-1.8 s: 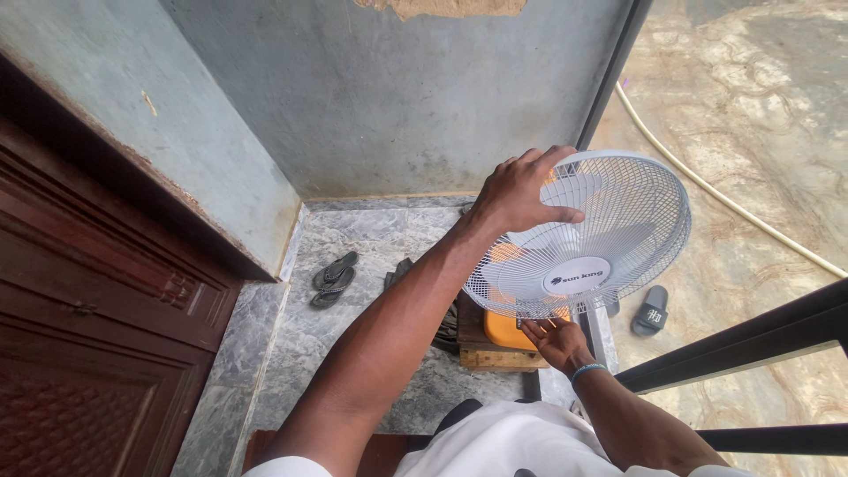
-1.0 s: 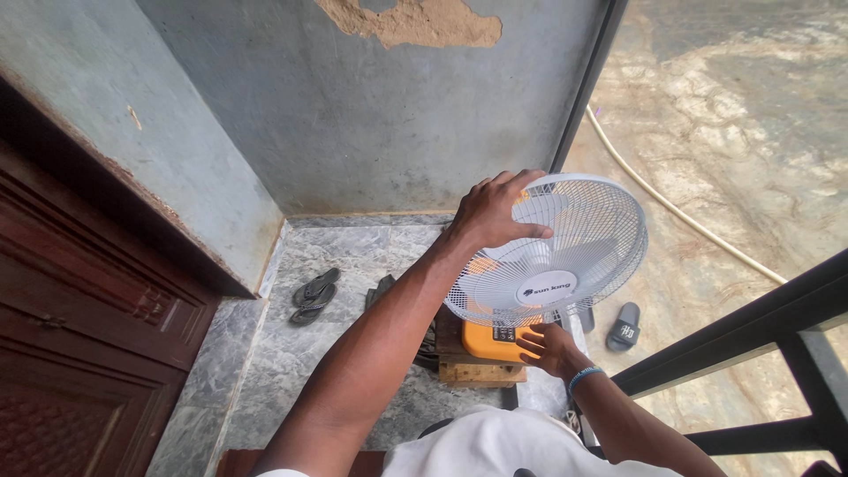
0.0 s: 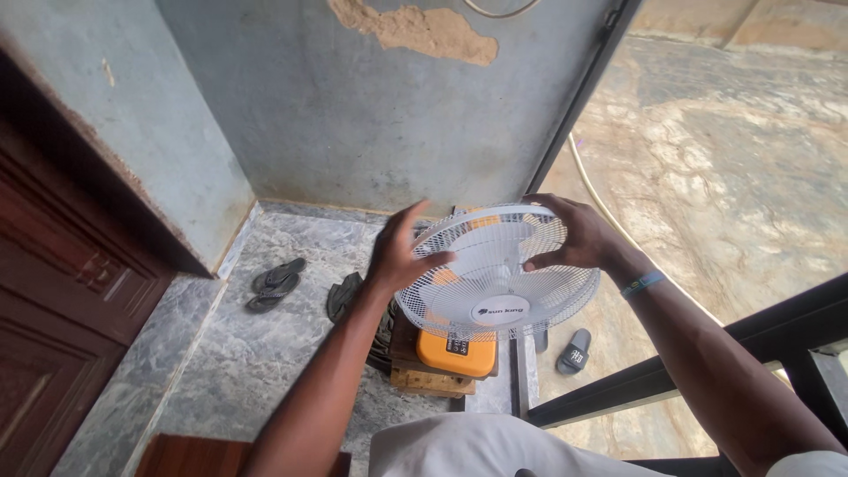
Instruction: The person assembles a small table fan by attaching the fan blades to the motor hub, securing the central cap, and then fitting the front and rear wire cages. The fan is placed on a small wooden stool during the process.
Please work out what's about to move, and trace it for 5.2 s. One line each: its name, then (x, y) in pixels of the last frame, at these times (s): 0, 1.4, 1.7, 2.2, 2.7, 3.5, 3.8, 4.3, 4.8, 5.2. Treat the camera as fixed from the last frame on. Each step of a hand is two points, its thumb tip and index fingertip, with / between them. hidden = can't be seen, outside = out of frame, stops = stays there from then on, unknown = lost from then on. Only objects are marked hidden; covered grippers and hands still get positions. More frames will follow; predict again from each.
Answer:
white wire front fan grille: (500, 282) (467, 266) (465, 263) (466, 265) (465, 264) (462, 263) (465, 261) (476, 262) (483, 264) (496, 262)
table fan with orange base: (490, 285) (471, 272) (468, 269) (470, 271) (469, 271) (466, 270) (469, 268) (479, 268) (487, 271) (498, 269)
left hand: (449, 261)/(423, 204) (422, 308)/(438, 312) (425, 308)/(448, 298) (426, 308)/(444, 294) (427, 305)/(441, 291) (405, 300)/(417, 302) (401, 298)/(414, 301) (379, 227)/(387, 234) (391, 190)/(396, 200) (467, 206)/(463, 165)
right hand: (526, 273)/(525, 199) (484, 244)/(523, 200) (488, 244)/(529, 202) (491, 246)/(530, 203) (495, 245)/(529, 196) (496, 260)/(524, 190) (509, 265)/(532, 190) stops

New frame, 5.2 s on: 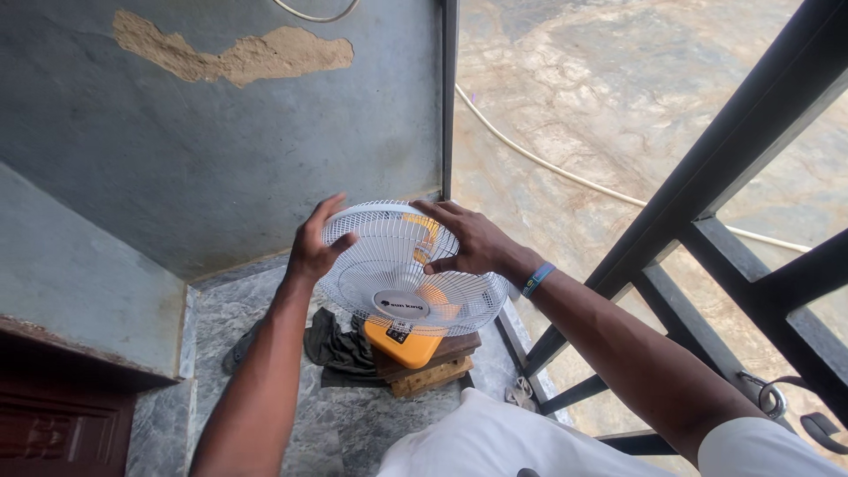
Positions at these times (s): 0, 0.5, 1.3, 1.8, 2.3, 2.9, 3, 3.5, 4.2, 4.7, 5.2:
left hand: (354, 240)/(339, 196) (407, 246)/(393, 207) (387, 269)/(396, 201) (382, 275)/(395, 199) (382, 270)/(391, 199) (388, 267)/(390, 198) (390, 266)/(390, 198) (389, 264)/(400, 205) (394, 256)/(378, 186) (390, 266)/(381, 193) (387, 268)/(384, 194)
right hand: (424, 277)/(413, 202) (435, 286)/(464, 218) (462, 332)/(489, 268) (462, 332)/(468, 309) (490, 306)/(479, 302) (493, 297)/(484, 295) (495, 295)/(486, 293) (488, 263)/(492, 276) (495, 265)/(490, 276) (502, 268)/(487, 275) (492, 273)/(488, 265)

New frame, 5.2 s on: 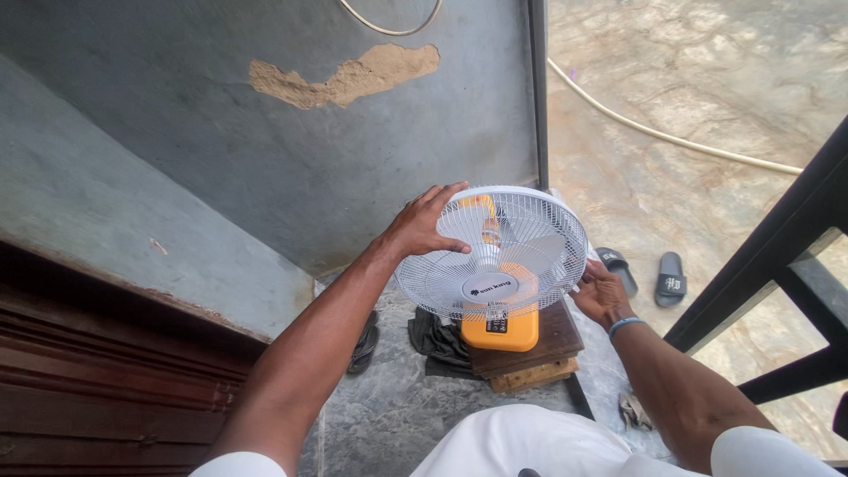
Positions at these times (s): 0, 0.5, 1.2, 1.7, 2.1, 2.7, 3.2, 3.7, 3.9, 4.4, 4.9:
left hand: (467, 258)/(464, 185) (450, 263)/(462, 189) (464, 193)/(457, 191) (376, 220)/(395, 231) (385, 226)/(393, 229) (391, 227)/(406, 233) (386, 239)/(407, 241) (380, 249)/(396, 242) (382, 246)/(394, 241) (384, 243)/(389, 242) (384, 251)/(395, 243)
right hand: (585, 263)/(581, 255) (574, 284)/(568, 270) (546, 270)/(568, 270) (544, 261)/(568, 262) (544, 255)/(566, 263) (564, 247)/(560, 261) (571, 243)/(570, 252) (576, 237)/(572, 242) (578, 235)/(573, 242) (571, 225)/(573, 242) (568, 224)/(573, 240)

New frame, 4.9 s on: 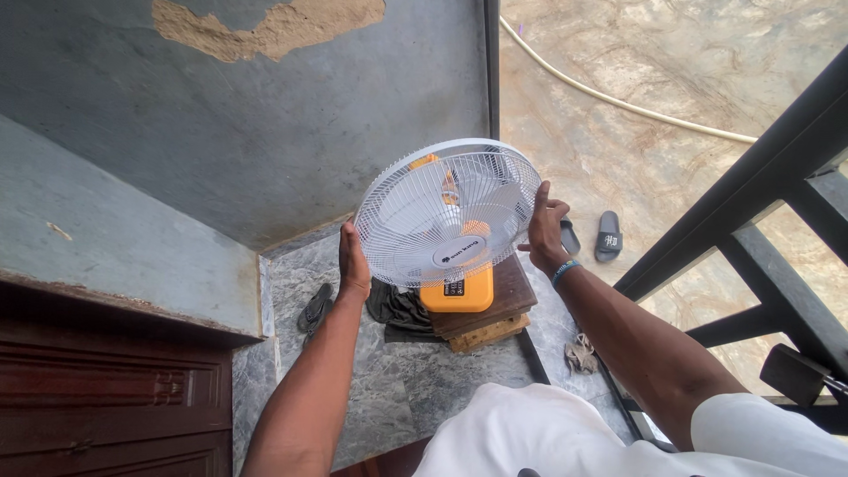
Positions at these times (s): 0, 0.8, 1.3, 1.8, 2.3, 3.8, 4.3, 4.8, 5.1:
white wire front fan grille: (450, 221) (450, 221) (453, 220) (452, 215) (449, 211) (449, 213) (450, 208) (442, 198) (445, 199)
table fan with orange base: (450, 224) (448, 223) (452, 221) (452, 219) (449, 215) (449, 215) (449, 210) (441, 202) (444, 203)
left hand: (348, 225)/(358, 215) (340, 228)/(351, 225) (340, 221)/(349, 223) (340, 218)/(349, 229) (339, 218)/(359, 214) (352, 234)/(348, 248) (361, 229)/(354, 245) (368, 232)/(348, 232) (350, 244)/(350, 240)
right hand: (543, 186)/(544, 201) (541, 196)/(544, 203) (537, 191)/(539, 197) (544, 189)/(538, 190) (544, 188)/(541, 188) (547, 183)/(538, 187) (546, 176)/(531, 201) (531, 159)/(525, 159) (535, 159)/(528, 158)

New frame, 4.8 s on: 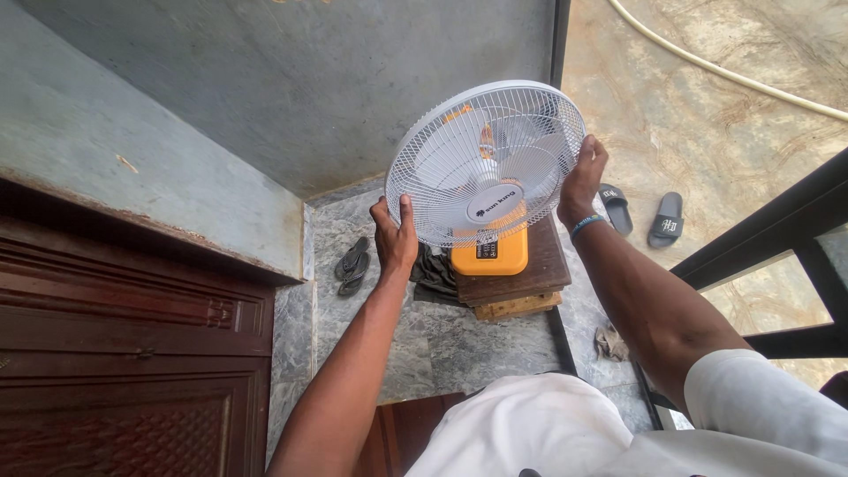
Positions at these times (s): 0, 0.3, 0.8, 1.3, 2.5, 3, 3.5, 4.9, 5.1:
left hand: (407, 200)/(388, 198) (388, 210)/(389, 206) (396, 212)/(390, 200) (395, 207)/(393, 205) (385, 205)/(389, 194) (386, 204)/(395, 186) (375, 198)/(379, 191) (380, 183)/(394, 189) (381, 187)/(392, 188)
right hand: (593, 140)/(586, 139) (598, 140)/(590, 138) (604, 142)/(595, 139) (603, 141)/(597, 141) (615, 152)/(603, 148) (613, 145)/(591, 136) (603, 131)/(590, 135) (540, 108)/(557, 105) (522, 113)/(554, 101)

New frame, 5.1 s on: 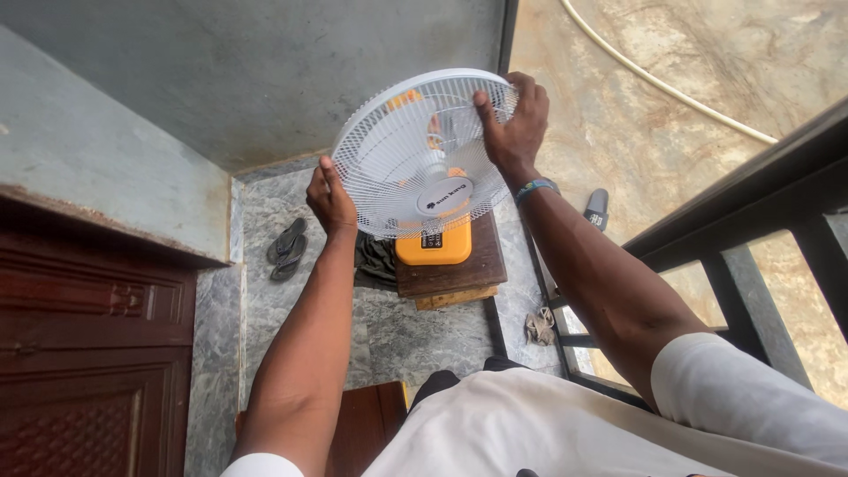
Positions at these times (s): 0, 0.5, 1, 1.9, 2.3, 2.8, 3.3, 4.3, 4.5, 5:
white wire front fan grille: (433, 164) (435, 159) (432, 165) (420, 171) (409, 171) (409, 172) (415, 169) (456, 280) (469, 296) (527, 326)
table fan with orange base: (433, 167) (438, 162) (436, 169) (434, 176) (429, 177) (430, 178) (427, 176) (437, 184) stops
left hand: (323, 160)/(337, 164) (318, 180)/(336, 176) (312, 177)/(335, 179) (351, 231)/(357, 245) (432, 277)/(438, 284) (427, 255)/(428, 268) (388, 241)/(383, 231) (368, 261)/(405, 272) (380, 267)/(417, 275) (436, 222)/(434, 216)
right hand: (473, 94)/(505, 86) (485, 107)/(523, 88) (474, 106)/(519, 96) (470, 116)/(510, 100) (466, 117)/(507, 100) (469, 116)/(507, 101) (466, 117)/(505, 100) (600, 205)/(580, 239) (612, 234)/(602, 272) (730, 282)/(715, 325)

